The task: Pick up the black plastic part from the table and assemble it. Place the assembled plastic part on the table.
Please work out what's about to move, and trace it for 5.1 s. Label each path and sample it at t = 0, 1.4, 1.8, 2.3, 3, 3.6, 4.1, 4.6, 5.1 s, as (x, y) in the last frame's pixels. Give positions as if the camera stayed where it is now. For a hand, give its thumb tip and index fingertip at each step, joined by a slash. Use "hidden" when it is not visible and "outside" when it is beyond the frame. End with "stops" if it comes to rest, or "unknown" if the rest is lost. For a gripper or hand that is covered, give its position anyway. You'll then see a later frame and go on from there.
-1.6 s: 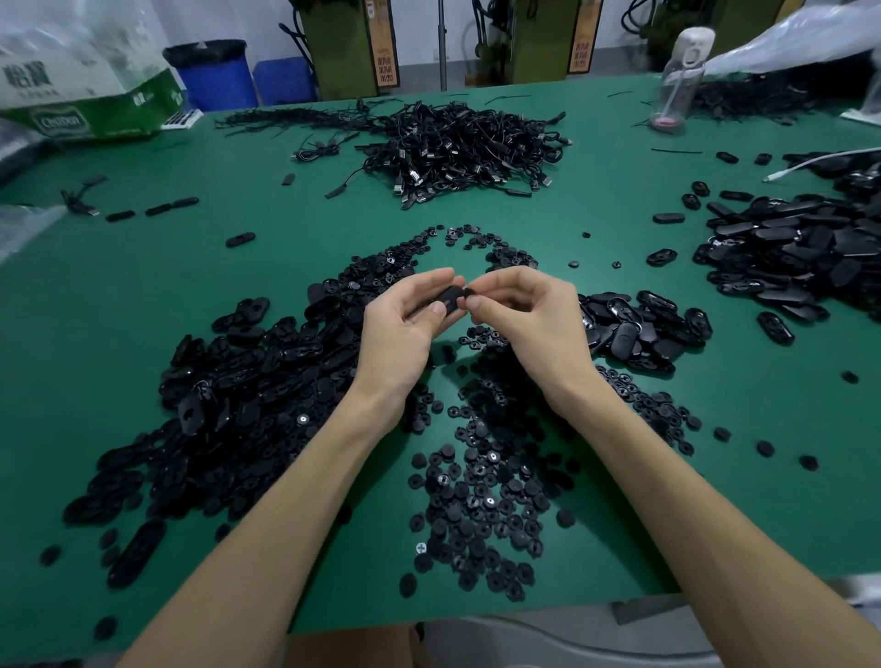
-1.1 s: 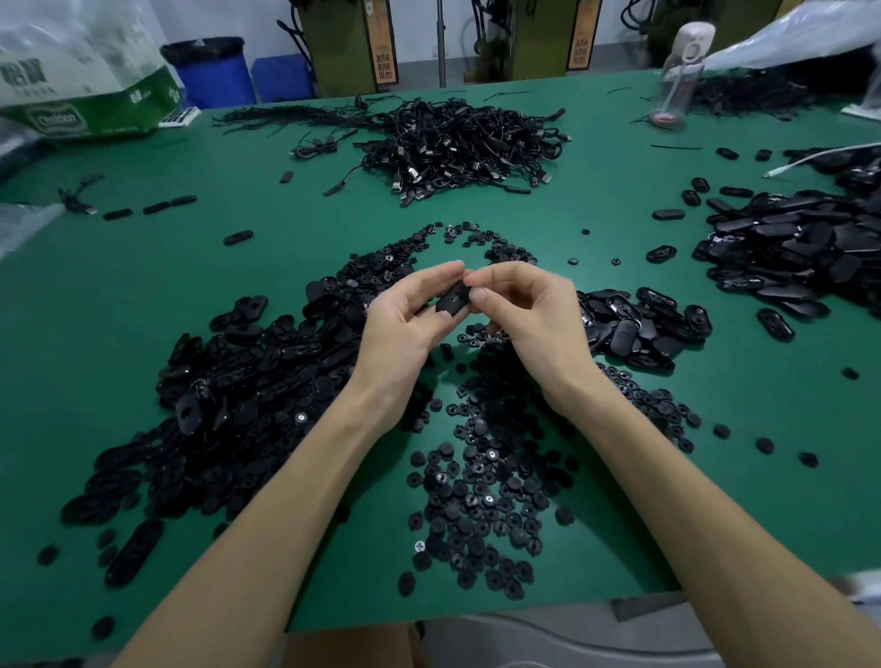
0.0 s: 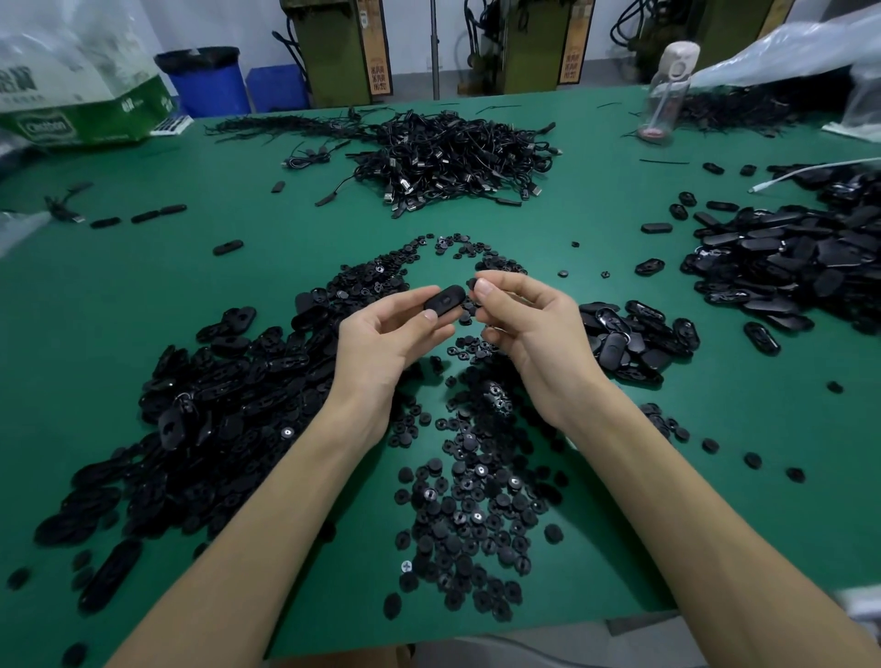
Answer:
black oval plastic shell: (443, 300) (451, 310) (454, 306) (445, 317) (444, 314) (440, 322) (538, 301) hidden hidden
left hand: (435, 318)/(437, 295) (452, 323)/(449, 306) (443, 317)/(440, 306) (441, 330)/(444, 318) (435, 320)/(438, 313) (428, 325)/(431, 318) (308, 331)/(310, 305) (299, 339)/(290, 346) (313, 355)/(291, 344)
right hand: (480, 290)/(477, 284) (467, 311)/(466, 315) (462, 308)/(457, 287) (454, 324)/(453, 316) (455, 317)/(449, 308) (452, 323)/(444, 316) (536, 291)/(526, 286) (470, 329)/(470, 309) (463, 337)/(469, 334)

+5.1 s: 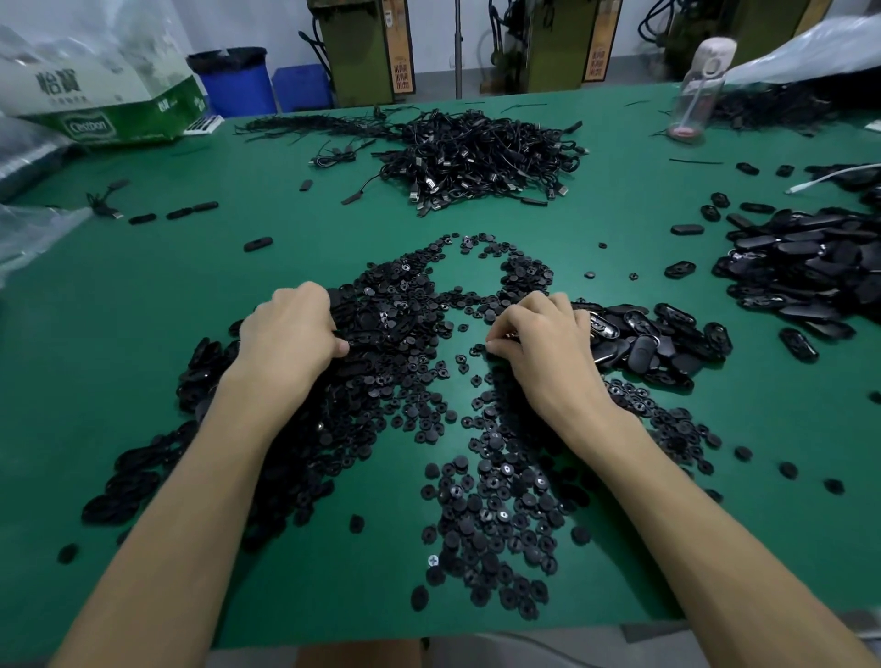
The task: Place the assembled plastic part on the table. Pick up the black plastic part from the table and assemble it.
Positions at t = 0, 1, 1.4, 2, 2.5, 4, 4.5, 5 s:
left hand: (340, 351)/(320, 339) (463, 311)/(473, 302) (474, 326)/(472, 299) (475, 323)/(474, 290) (479, 322)/(479, 296) (486, 316)/(491, 301) (479, 320)/(486, 305) (479, 316)/(479, 300)
right hand: (488, 336)/(494, 333) (505, 303)/(506, 289) (501, 300)/(503, 292) (503, 303)/(492, 286) (505, 305)/(502, 298) (504, 311)/(501, 302) (493, 314)/(493, 308) (499, 306)/(500, 301)

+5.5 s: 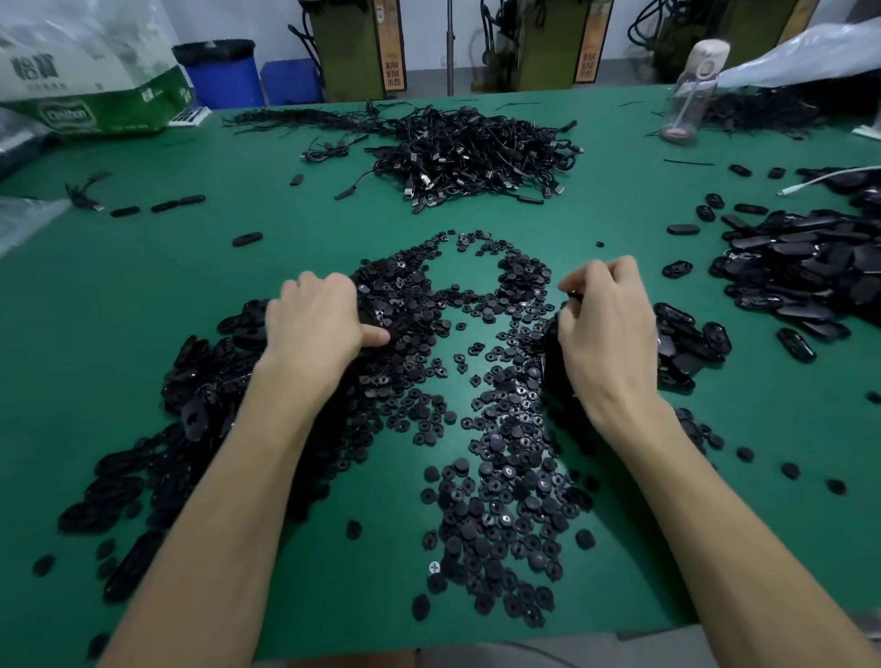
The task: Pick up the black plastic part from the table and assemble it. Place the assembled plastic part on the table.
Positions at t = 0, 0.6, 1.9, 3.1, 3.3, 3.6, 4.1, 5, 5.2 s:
black oval plastic shell: hidden hidden (456, 305) (467, 306) (467, 306) (460, 304) (466, 306) (479, 305) (480, 305)
left hand: (390, 331)/(345, 330) (411, 268)/(408, 274) (449, 308)/(459, 303) (455, 316)/(468, 296) (454, 315)/(466, 295) (455, 314)/(473, 285) (462, 304)/(454, 293) (474, 307)/(466, 312) (473, 304)/(465, 306)
right hand: (576, 300)/(571, 287) (483, 323)/(480, 288) (503, 305)/(501, 298) (507, 304)/(502, 301) (502, 306)/(498, 300) (498, 308)/(493, 302) (495, 300)/(496, 292) (495, 310)/(492, 305) (493, 306)/(496, 302)

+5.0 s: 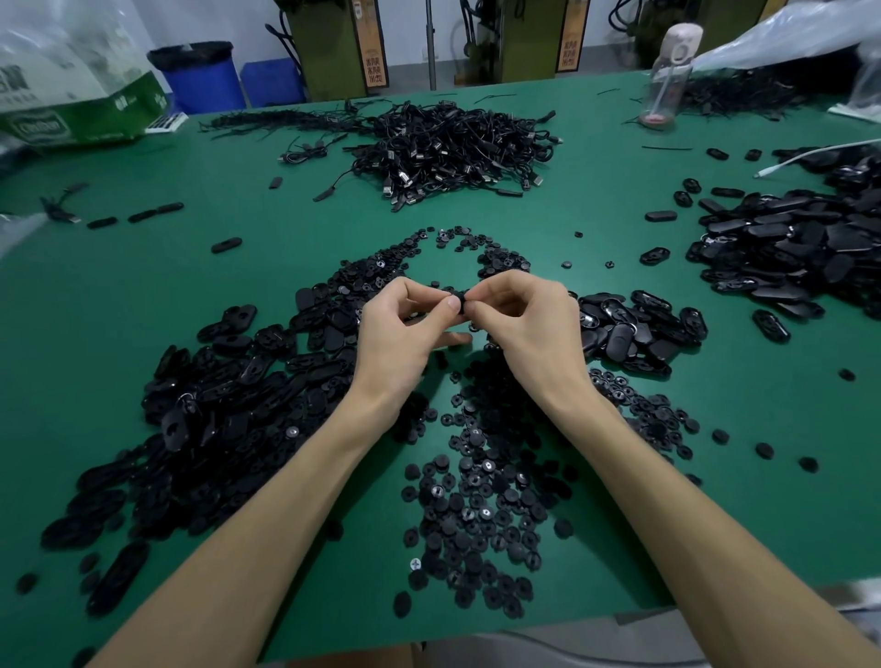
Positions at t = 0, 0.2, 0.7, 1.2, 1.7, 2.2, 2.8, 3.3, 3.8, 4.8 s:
black oval plastic shell: (457, 302) (458, 301) (463, 298) (454, 301) (442, 312) (456, 306) hidden hidden (564, 283) (564, 283)
left hand: (450, 303)/(443, 310) (449, 301)/(442, 304) (453, 305)/(458, 294) (451, 312)/(449, 299) (449, 317)/(453, 302) (447, 308)/(447, 299) (312, 323)/(310, 289) (291, 323)/(303, 300) (426, 296)/(433, 288) (416, 295)/(433, 278)
right hand: (472, 306)/(468, 301) (469, 302)/(471, 298) (459, 304)/(473, 299) (467, 307)/(467, 299) (461, 314)/(458, 309) (469, 305)/(463, 300) (525, 289)/(524, 281) (491, 310)/(490, 288) (476, 325)/(482, 318) (476, 290)/(476, 277)

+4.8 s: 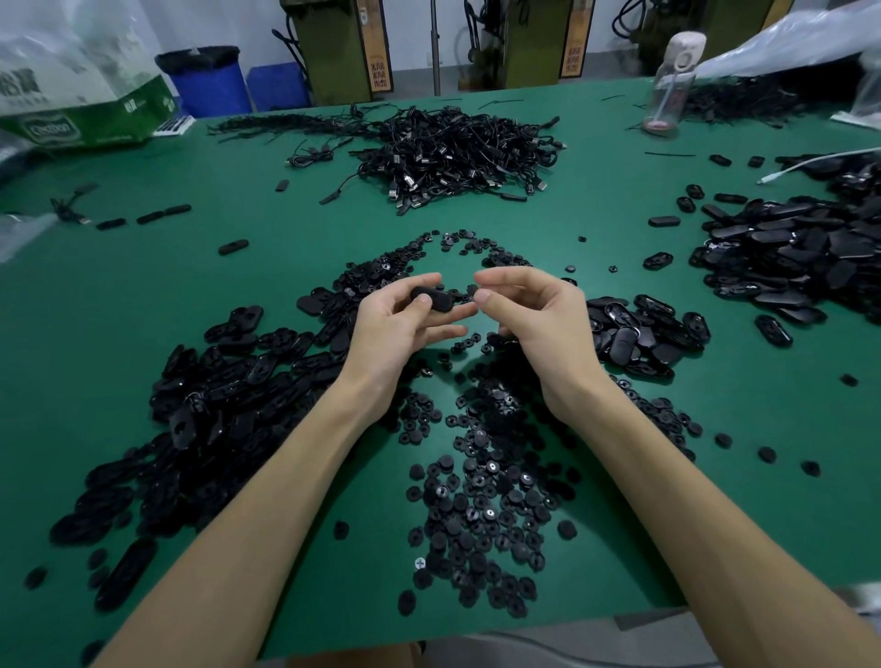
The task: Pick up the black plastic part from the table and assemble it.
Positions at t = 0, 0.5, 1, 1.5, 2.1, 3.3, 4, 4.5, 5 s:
black oval plastic shell: (432, 299) (435, 297) (447, 291) (463, 293) (446, 290) (457, 294) (467, 303) (460, 309) (465, 302)
left hand: (422, 298)/(438, 281) (433, 301)/(442, 274) (445, 306)/(452, 279) (456, 306)/(459, 283) (440, 303)/(441, 285) (448, 307)/(449, 294) (460, 314)/(461, 305) (450, 328)/(455, 314) (458, 315)/(460, 304)
right hand: (482, 293)/(481, 280) (481, 298)/(477, 285) (477, 299)/(480, 293) (479, 301)/(483, 294) (476, 288)/(481, 280) (472, 310)/(455, 299) (478, 302)/(476, 295) (469, 316)/(463, 305) (473, 305)/(470, 295)

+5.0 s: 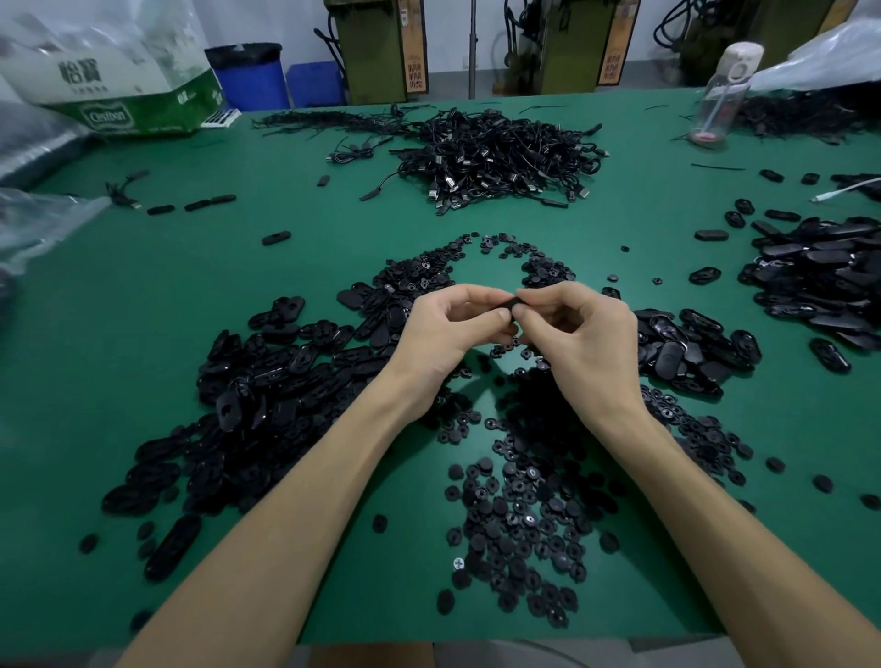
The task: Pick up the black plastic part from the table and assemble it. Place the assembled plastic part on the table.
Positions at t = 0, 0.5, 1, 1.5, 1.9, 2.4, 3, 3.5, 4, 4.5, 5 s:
black oval plastic shell: hidden hidden hidden hidden (446, 287) (465, 289) (484, 308) (483, 311) (495, 308) (502, 307) (511, 301)
left hand: (502, 319)/(503, 307) (491, 320)/(495, 310) (485, 304)/(490, 295) (346, 319)/(354, 316) (442, 292)/(453, 274) (469, 294)/(484, 295) (500, 305)/(502, 319) (502, 308)/(502, 329) (498, 321)/(511, 297) (505, 324)/(526, 299) (507, 318)/(511, 300)
right hand: (519, 309)/(517, 298) (516, 313)/(512, 302) (541, 300)/(534, 288) (592, 325)/(580, 310) (498, 346)/(498, 334) (514, 328)/(516, 331) (528, 303)/(524, 313) (518, 312)/(517, 310) (541, 299)/(531, 291) (528, 306)/(525, 299) (529, 308)/(527, 304)

